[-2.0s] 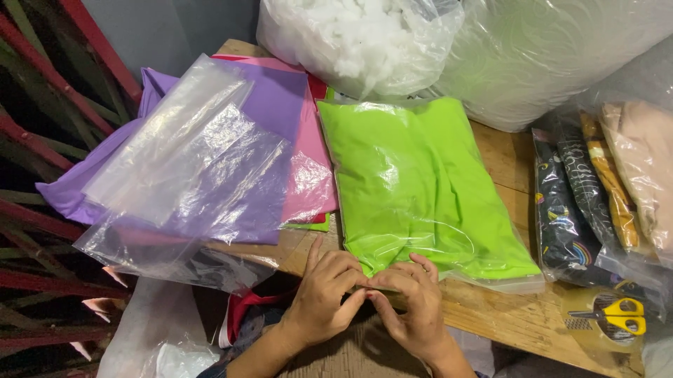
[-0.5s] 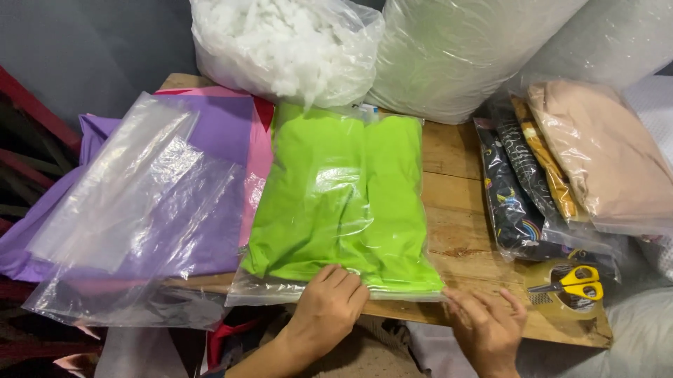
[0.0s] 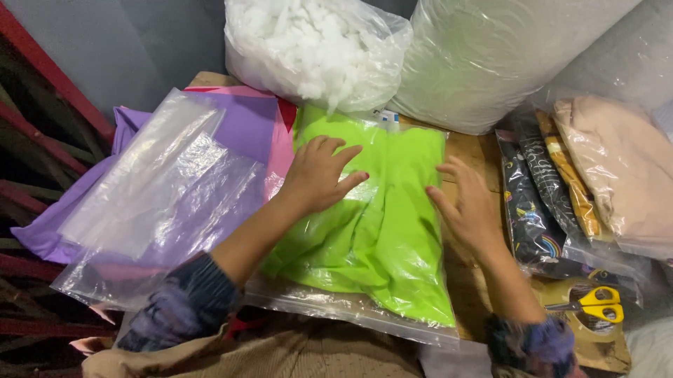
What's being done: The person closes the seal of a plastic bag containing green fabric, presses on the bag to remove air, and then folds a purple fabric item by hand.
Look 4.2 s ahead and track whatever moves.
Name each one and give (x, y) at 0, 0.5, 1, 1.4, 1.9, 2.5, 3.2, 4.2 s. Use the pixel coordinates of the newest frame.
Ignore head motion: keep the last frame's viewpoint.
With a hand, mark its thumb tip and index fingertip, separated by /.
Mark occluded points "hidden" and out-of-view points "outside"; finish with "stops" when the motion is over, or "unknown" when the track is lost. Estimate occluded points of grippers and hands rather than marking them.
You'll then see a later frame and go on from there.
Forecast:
green cushion in clear zip bag: (360, 220) (360, 215) (382, 210) (423, 131) (455, 104) (380, 217) (373, 215) (391, 226)
left hand: (365, 171)/(358, 148) (367, 176)/(361, 146) (316, 140)/(300, 129) (329, 89)/(337, 78) (337, 85)/(345, 73) (325, 238)/(341, 206) (387, 202)/(379, 170) (327, 217)/(321, 176)
right hand: (427, 187)/(437, 169) (379, 174)/(390, 149) (466, 166)/(465, 157) (537, 138)/(535, 130) (570, 137)/(568, 135) (518, 244)/(501, 219) (394, 190)/(400, 163) (460, 211)/(488, 174)

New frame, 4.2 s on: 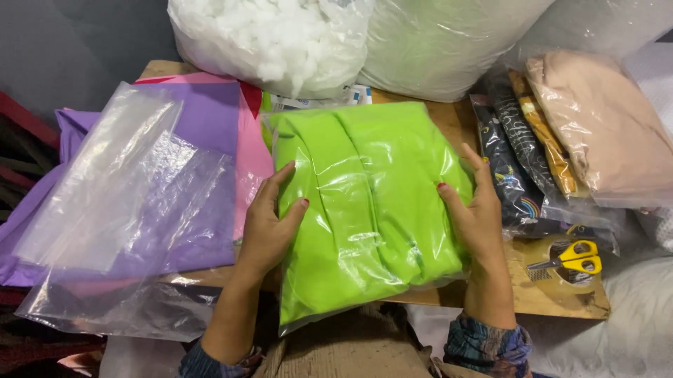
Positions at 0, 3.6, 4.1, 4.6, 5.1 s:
green cushion in clear zip bag: (370, 208) (659, 127) outside (666, 154) (663, 158)
left hand: (304, 205)/(292, 163) (614, 132)/(584, 99) (647, 166)/(607, 130) (629, 181)/(627, 107) (604, 195)/(610, 136)

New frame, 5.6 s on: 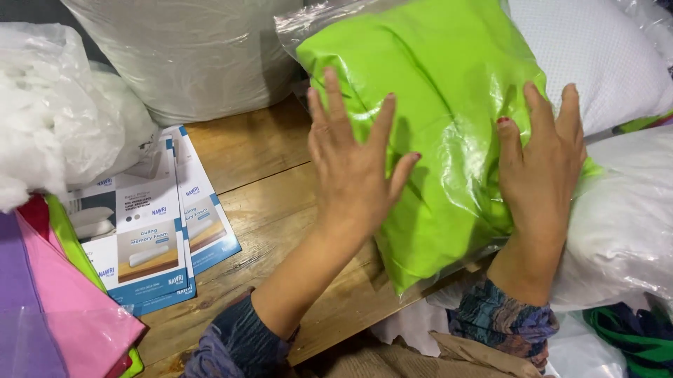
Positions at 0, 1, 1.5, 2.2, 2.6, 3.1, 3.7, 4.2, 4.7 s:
green cushion in clear zip bag: (442, 126) (426, 122) (409, 133) stops
purple zippered cushion cover: (21, 299) (21, 299) (21, 299) (21, 299) (21, 299) (21, 299) outside outside outside
empty clear plastic bags: (47, 344) (47, 344) (47, 344) outside outside outside outside outside outside
left hand: (421, 155)/(395, 92) (459, 145)/(454, 93) (385, 213)/(360, 161) outside outside (39, 330)/outside (57, 322)/(32, 303) outside/(9, 319) (84, 323)/(52, 315)
right hand: (509, 119)/(529, 84) (473, 106)/(498, 72) unknown

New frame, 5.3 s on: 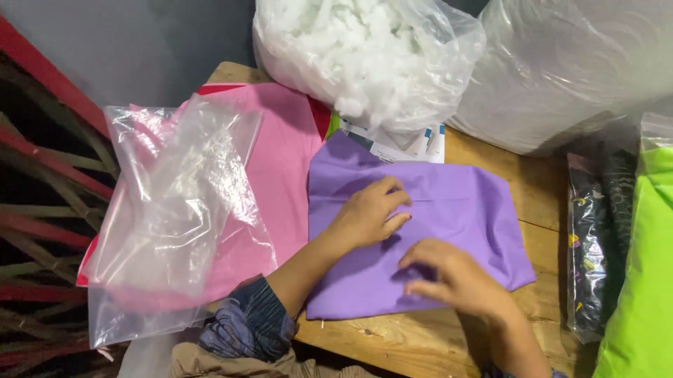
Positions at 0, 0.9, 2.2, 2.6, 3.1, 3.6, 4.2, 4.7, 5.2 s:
purple zippered cushion cover: (415, 229) (433, 212) (438, 219) (437, 220) (435, 221) (437, 220) (437, 220) (437, 215) (398, 192)
left hand: (403, 217)/(402, 206) (399, 202)/(406, 193) (409, 230)/(413, 229) (414, 221)/(416, 231) (409, 219)/(408, 232) (415, 230)/(409, 244) (411, 230)/(409, 239) (401, 215)/(402, 219) (311, 156)/(309, 165)
right hand: (405, 284)/(405, 265) (442, 226)/(441, 222) (426, 238)/(419, 232) (427, 239)/(421, 232) (418, 245)/(417, 235) (413, 240)/(423, 238) (416, 241)/(420, 242) (427, 239)/(433, 242) (462, 223)/(465, 226)

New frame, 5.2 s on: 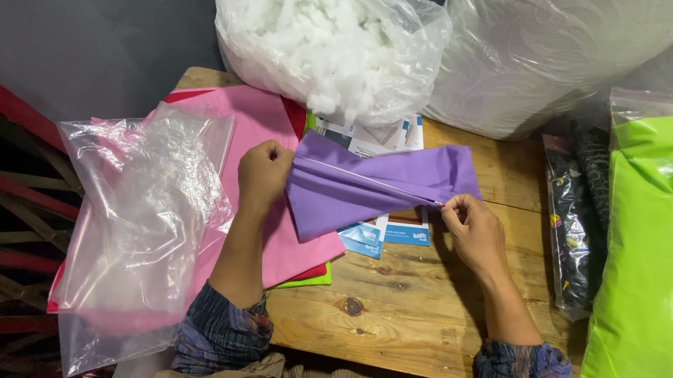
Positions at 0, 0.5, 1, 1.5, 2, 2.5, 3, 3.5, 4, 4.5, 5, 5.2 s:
purple zippered cushion cover: (379, 187) (381, 185) (382, 186) (377, 183) (380, 183) (384, 188) (398, 201) (391, 222) (385, 236) (389, 229) (413, 209) (403, 204)
left hand: (288, 157)/(286, 166) (358, 185)/(358, 178) (360, 202)/(357, 202) (336, 201)/(328, 207) (344, 211)/(335, 214) (387, 216)/(388, 214) (364, 220)/(377, 211) (302, 263)/(311, 253) (333, 306)/(309, 249) (298, 229)/(326, 229) (334, 184)/(348, 179) (318, 178)/(332, 168)
right hand: (445, 213)/(448, 215) (440, 215)/(443, 215) (444, 212)/(442, 212) (502, 196)/(507, 192) (422, 210)/(419, 198) (405, 222)/(411, 204) (504, 197)/(504, 188) (509, 210)/(493, 215) (475, 216)/(470, 197) (482, 231)/(471, 204) (490, 221)/(478, 202) (476, 231)/(478, 201)

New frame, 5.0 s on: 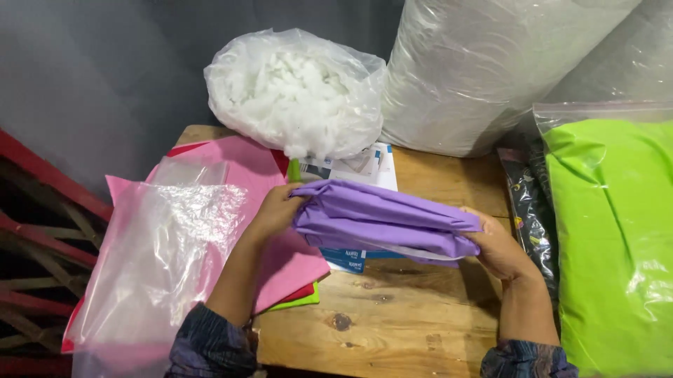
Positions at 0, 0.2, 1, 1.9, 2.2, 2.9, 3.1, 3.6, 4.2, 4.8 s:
purple zippered cushion cover: (381, 220) (373, 218) (370, 217) (366, 225) (381, 226) (373, 230) (369, 225) (388, 223) (389, 228) (368, 223)
left hand: (309, 206)/(321, 200) (297, 202)/(307, 193) (296, 196)/(304, 178) (302, 198)/(318, 194) (314, 202)/(328, 209) (306, 211)/(318, 195) (312, 221)/(324, 194) (325, 220)/(332, 208) (337, 239)/(333, 225) (309, 202)/(312, 188)
right hand: (448, 223)/(438, 208) (440, 235)/(440, 208) (445, 233)/(434, 213) (443, 233)/(433, 223) (448, 206)/(440, 202) (436, 247)/(428, 221) (421, 232)/(421, 219) (443, 220)/(444, 200) (447, 210)/(442, 197) (416, 228)/(412, 215)

